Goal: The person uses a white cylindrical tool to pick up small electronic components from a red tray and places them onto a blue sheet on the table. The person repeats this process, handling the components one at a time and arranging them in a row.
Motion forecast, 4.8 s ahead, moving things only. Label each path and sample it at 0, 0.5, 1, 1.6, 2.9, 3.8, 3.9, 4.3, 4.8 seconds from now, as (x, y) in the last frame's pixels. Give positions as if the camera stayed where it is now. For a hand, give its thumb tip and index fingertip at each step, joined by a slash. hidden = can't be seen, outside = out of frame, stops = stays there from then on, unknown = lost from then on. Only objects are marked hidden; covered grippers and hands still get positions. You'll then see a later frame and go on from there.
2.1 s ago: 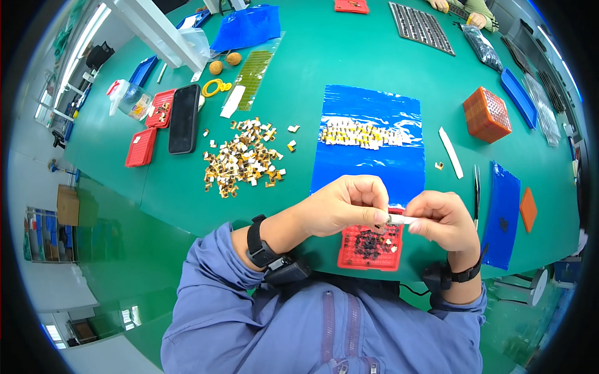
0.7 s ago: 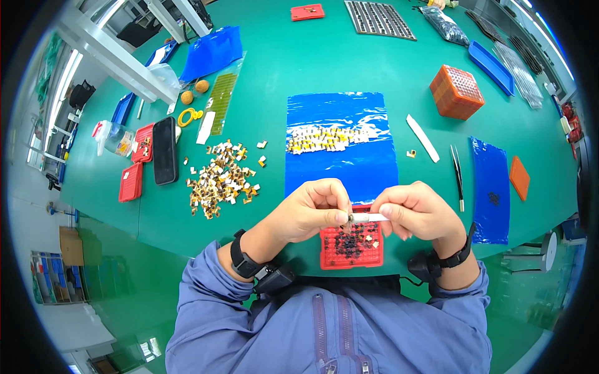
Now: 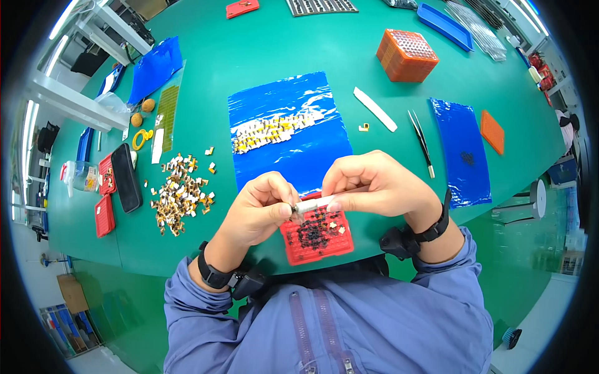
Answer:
white cylindrical tool: (328, 200) (328, 199) (327, 200) (329, 199) (341, 199) (337, 194) (336, 193) (341, 189) (340, 196)
small yellow-and-white electronic component: (294, 209) (293, 207) (293, 205) (293, 207) (299, 221) (303, 223) (303, 223) (305, 227) (299, 215)
left hand: (288, 207)/(284, 203) (287, 205)/(282, 200) (286, 203)/(282, 198) (286, 204)/(283, 200) (293, 219)/(289, 214) (296, 224)/(298, 218) (295, 223)/(299, 219) (299, 226)/(306, 227) (290, 218)/(297, 213)
right hand: (333, 208)/(332, 199) (332, 196)/(328, 195) (330, 206)/(326, 199) (330, 197)/(322, 198) (340, 213)/(337, 199) (342, 196)/(323, 187) (342, 196)/(323, 185) (343, 195)/(324, 182) (338, 204)/(327, 191)

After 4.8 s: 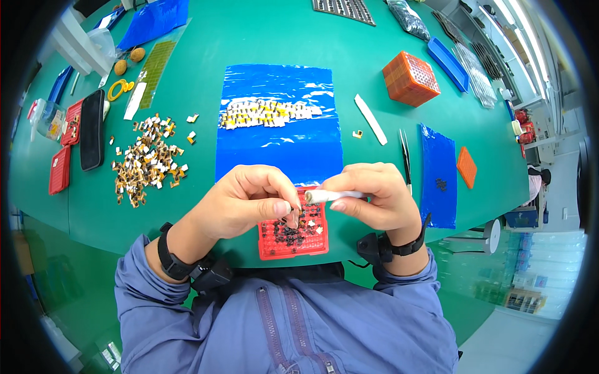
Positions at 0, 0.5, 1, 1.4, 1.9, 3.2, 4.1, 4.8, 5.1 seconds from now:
white cylindrical tool: (335, 195) (324, 204) (325, 201) (327, 200) (340, 183) (347, 137) (346, 137) (340, 129) (338, 125)
small yellow-and-white electronic component: (293, 208) (294, 208) (294, 204) (293, 207) (295, 229) (298, 245) (298, 244) (273, 159) (279, 118)
left hand: (283, 209)/(291, 204) (284, 206)/(283, 201) (286, 203)/(285, 198) (285, 203)/(283, 199) (289, 228)/(286, 220) (287, 250)/(292, 244) (286, 251)/(291, 245) (267, 157)/(264, 151) (276, 121)/(273, 115)
right hand: (331, 203)/(323, 188) (330, 206)/(323, 202) (328, 211)/(323, 199) (327, 209)/(324, 197) (335, 191)/(338, 182) (340, 143)/(339, 139) (339, 143)/(339, 135) (334, 135)/(333, 128) (334, 132)/(332, 127)

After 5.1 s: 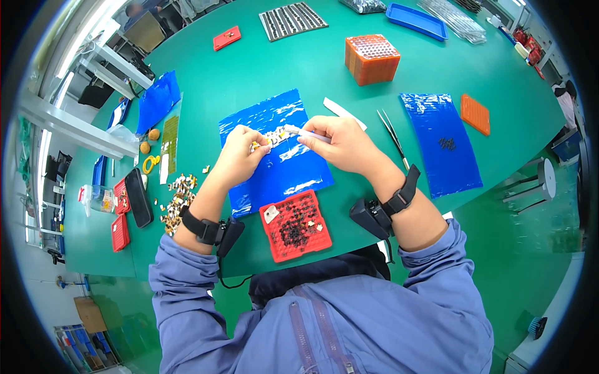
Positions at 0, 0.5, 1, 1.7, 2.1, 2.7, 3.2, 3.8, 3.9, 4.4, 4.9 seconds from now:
white cylindrical tool: (307, 134) (308, 136) (312, 137) (313, 141) (311, 141) (298, 183) (298, 190) (293, 192) (294, 192) (294, 196) (298, 199)
small yellow-and-white electronic component: hidden hidden hidden hidden (201, 190) (251, 196) (269, 198) (266, 199) (266, 201) (268, 204) (271, 208)
left hand: (267, 149)/(264, 145) (271, 146)/(266, 142) (274, 147)/(269, 143) (209, 204)/(209, 194) (201, 192)/(198, 188) (245, 197)/(250, 193) (261, 193)/(268, 190) (259, 197)/(258, 192) (259, 200)/(259, 196) (261, 201)/(262, 197) (265, 206)/(264, 204)
right hand: (303, 141)/(305, 137) (303, 143)/(304, 135) (308, 144)/(313, 140) (308, 145)/(313, 142) (307, 146)/(312, 142) (297, 190)/(299, 182) (299, 198)/(298, 191) (292, 192)/(295, 196) (294, 196)/(295, 194) (296, 193)/(296, 193) (303, 196)/(302, 197)

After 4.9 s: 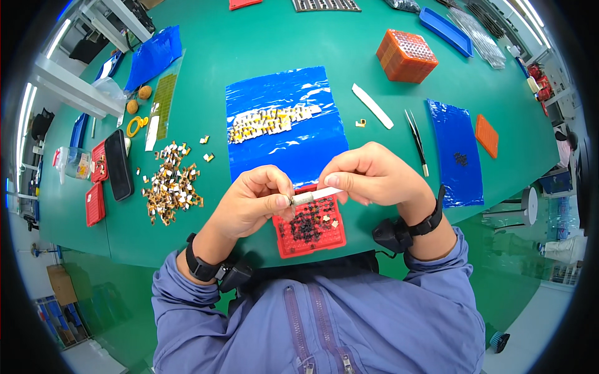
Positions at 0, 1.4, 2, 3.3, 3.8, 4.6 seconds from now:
white cylindrical tool: (322, 193) (334, 180) (335, 137) (337, 131) (332, 142) (321, 177)
small yellow-and-white electronic component: (290, 200) (299, 223) (280, 180) hidden hidden hidden
small yellow-and-white electronic component: (209, 157) (209, 157) (209, 157) (209, 157) (234, 160) (288, 178)
left hand: (283, 197)/(282, 195) (294, 229)/(290, 219) (273, 173)/(271, 172) (204, 148)/(198, 142) (232, 164)/(227, 161) (280, 178)/(282, 173)
right hand: (329, 190)/(326, 191) (334, 190)/(334, 177) (332, 143)/(332, 140) (336, 135)/(338, 133) (330, 149)/(331, 143) (321, 175)/(318, 179)

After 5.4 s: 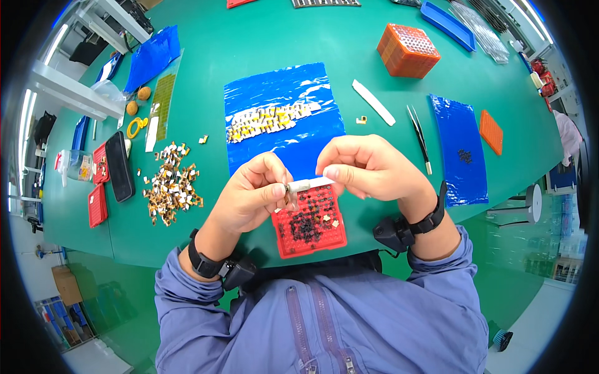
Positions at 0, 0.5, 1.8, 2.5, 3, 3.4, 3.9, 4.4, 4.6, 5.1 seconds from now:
white cylindrical tool: (321, 181) (322, 184) (341, 158) (338, 114) (333, 121) (334, 119) (332, 130) (334, 127) (331, 131) (331, 134)
small yellow-and-white electronic component: (286, 188) (289, 193) (292, 196) (289, 124) (287, 116) hidden hidden hidden hidden hidden
left hand: (279, 186)/(276, 180) (282, 189)/(277, 185) (284, 195)/(283, 187) (284, 126)/(281, 121) (290, 120)/(286, 112) (268, 110)/(267, 94) (181, 209)/(169, 182) (181, 169)/(175, 169) (175, 171)/(172, 173) (184, 176)/(180, 171)
right hand: (326, 183)/(323, 175) (328, 183)/(325, 179) (342, 167)/(340, 158) (338, 117)/(340, 116) (336, 125)/(337, 123) (338, 124)/(339, 123) (335, 134)/(338, 133) (339, 131)/(341, 131) (337, 134)/(340, 134) (334, 141)/(337, 137)

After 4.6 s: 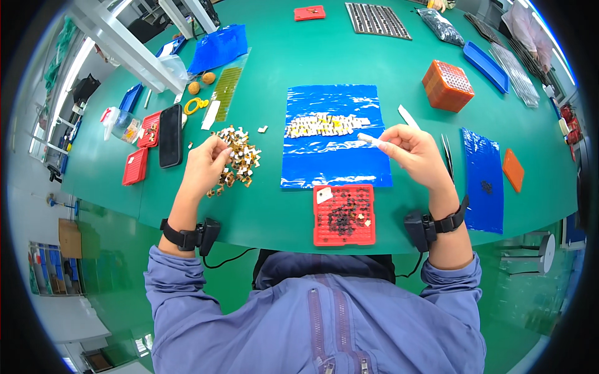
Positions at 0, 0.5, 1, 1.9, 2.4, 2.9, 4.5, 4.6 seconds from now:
white cylindrical tool: (377, 142) (377, 144) (365, 181) (366, 188) (366, 189) (369, 189) (382, 140) (385, 138)
small yellow-and-white electronic component: (230, 149) (238, 155) (319, 185) (334, 192) (334, 194) (334, 194) (342, 174) (347, 162)
left hand: (229, 150)/(225, 152) (236, 157)/(233, 153) (313, 185)/(310, 179) (328, 188)/(326, 184) (327, 188)/(325, 185) (328, 190)/(327, 186) (341, 174)/(339, 172) (344, 162)/(341, 160)
right hand: (382, 146)/(383, 147) (379, 150)/(381, 148) (369, 182)/(364, 183) (367, 186)/(363, 188) (365, 190)/(361, 190) (367, 192)/(365, 191) (385, 141)/(384, 143) (387, 139)/(385, 141)

